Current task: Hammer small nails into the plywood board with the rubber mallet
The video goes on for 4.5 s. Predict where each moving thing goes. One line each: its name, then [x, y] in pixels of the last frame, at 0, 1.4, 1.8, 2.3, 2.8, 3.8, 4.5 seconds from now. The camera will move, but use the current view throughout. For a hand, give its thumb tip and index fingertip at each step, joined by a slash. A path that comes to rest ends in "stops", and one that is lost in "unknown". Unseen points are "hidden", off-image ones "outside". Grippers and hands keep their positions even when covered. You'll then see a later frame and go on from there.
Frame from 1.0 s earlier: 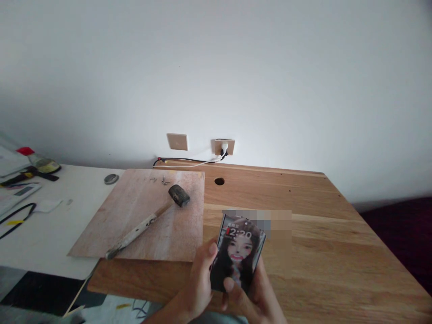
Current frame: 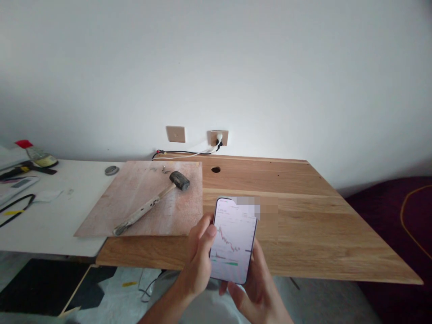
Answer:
left hand: [214, 222]/[225, 231] [220, 224]/[227, 230] [233, 235]/[232, 231] [224, 231]/[227, 224] [219, 225]/[222, 235] [215, 219]/[224, 229] [214, 222]/[222, 222]
right hand: [230, 281]/[239, 232] [240, 267]/[235, 234] [240, 264]/[237, 236] [238, 265]/[234, 236] [236, 265]/[230, 243] [232, 265]/[226, 243] [231, 262]/[224, 244]

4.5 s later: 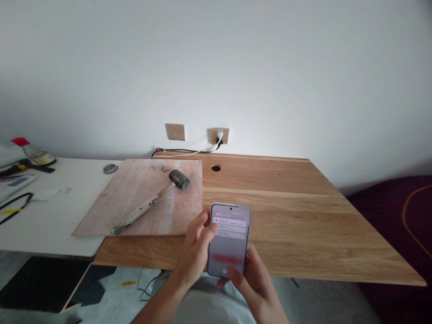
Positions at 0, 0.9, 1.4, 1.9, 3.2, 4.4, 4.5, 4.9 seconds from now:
white smartphone: [228, 241] [225, 237] [224, 239] [218, 235] [70, 193] [103, 183] stops
plywood board: [148, 196] [148, 196] [148, 196] [148, 196] [150, 197] [233, 217] [232, 213] [232, 213]
rubber mallet with white handle: [155, 198] [155, 198] [155, 198] [155, 198] [155, 198] [155, 198] [155, 198] [255, 215]
left hand: [214, 222]/[223, 223] [207, 210]/[222, 228] [205, 209]/[240, 232] [198, 209]/[235, 227] [96, 184]/[84, 190] [149, 184]/[151, 182] [178, 184]/[182, 184] [220, 180]/[224, 180]
right hand: [231, 264]/[224, 246] [226, 269]/[223, 242] [222, 270]/[224, 239] [230, 261]/[220, 244] [185, 241]/[184, 217] [283, 247]/[276, 226] [275, 229]/[269, 219] [247, 209]/[248, 217]

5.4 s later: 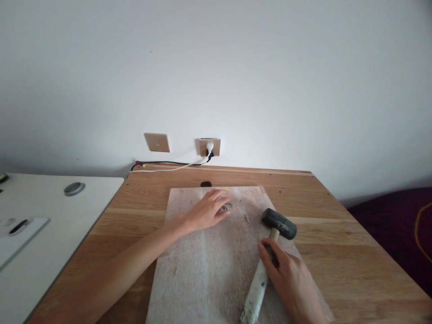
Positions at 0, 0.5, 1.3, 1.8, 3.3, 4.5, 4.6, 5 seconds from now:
pile of small nails: [227, 207] [229, 214] [234, 227] [237, 230] [235, 231] [236, 236] stops
left hand: [229, 213]/[233, 203] [251, 236]/[257, 227] [218, 233]/[225, 220] [230, 236]/[238, 225] [228, 232]/[234, 231] [226, 245]/[233, 238] [227, 240]/[234, 240] [228, 239]/[233, 239]

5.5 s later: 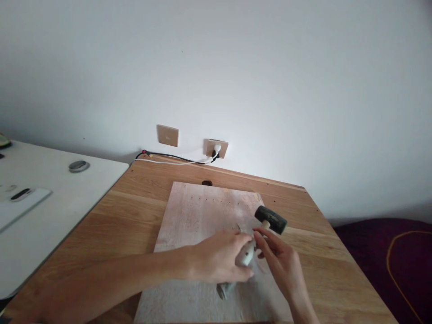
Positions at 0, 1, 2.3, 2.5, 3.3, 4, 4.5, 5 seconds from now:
rubber mallet with white handle: [252, 247] [151, 175] [174, 177] [176, 182] [175, 187] [181, 199] [176, 189] [179, 192]
left hand: [253, 281]/[254, 259] [149, 195]/[141, 202] [168, 193]/[165, 198] [168, 201]/[166, 201] [164, 204]/[163, 203] [166, 214]/[167, 212] [164, 206]/[164, 199] [166, 208]/[168, 203]
right hand: [255, 235]/[252, 232] [208, 206]/[207, 211] [201, 193]/[194, 196] [199, 195]/[192, 197] [196, 198]/[197, 194] [234, 228]/[232, 233] [212, 198]/[207, 199] [205, 197]/[200, 200]

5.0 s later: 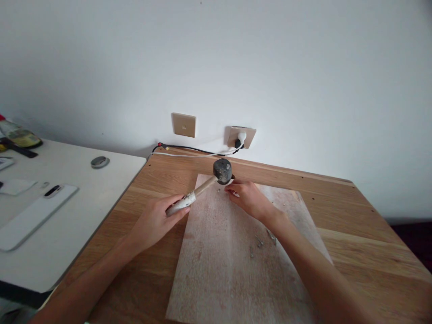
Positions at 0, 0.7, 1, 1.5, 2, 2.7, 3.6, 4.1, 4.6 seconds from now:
rubber mallet with white handle: [201, 189] [203, 190] [208, 197] [207, 195] [206, 197] [207, 195] [208, 194] [216, 196] [212, 195]
left hand: [188, 208]/[190, 201] [189, 209]/[191, 201] [193, 215]/[196, 207] [192, 213]/[195, 204] [192, 214]/[195, 206] [192, 213]/[195, 206] [195, 212]/[196, 203] [203, 213]/[204, 204] [198, 212]/[198, 204]
right hand: [230, 193]/[224, 196] [224, 193]/[227, 195] [244, 197]/[247, 195] [270, 242]/[253, 246] [254, 212]/[248, 211] [239, 193]/[234, 195] [236, 195]/[234, 192] [269, 216]/[265, 215] [264, 214]/[264, 219]

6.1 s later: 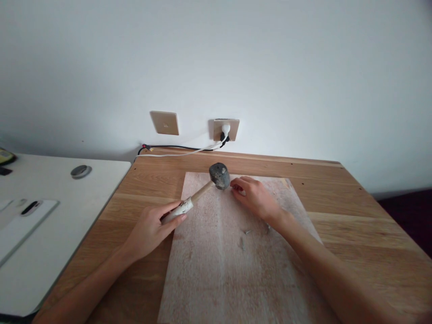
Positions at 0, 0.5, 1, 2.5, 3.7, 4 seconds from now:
rubber mallet with white handle: [197, 196] [207, 196] [207, 195] [222, 192] [213, 195] [216, 194]
left hand: [184, 214]/[187, 204] [194, 214]/[196, 204] [194, 212]/[195, 202] [208, 210]/[210, 202] [201, 214]/[200, 206] [205, 213]/[204, 206]
right hand: [236, 189]/[230, 190] [246, 194]/[242, 184] [268, 225]/[261, 226] [250, 194]/[249, 188] [256, 191]/[253, 193] [256, 191]/[253, 193]

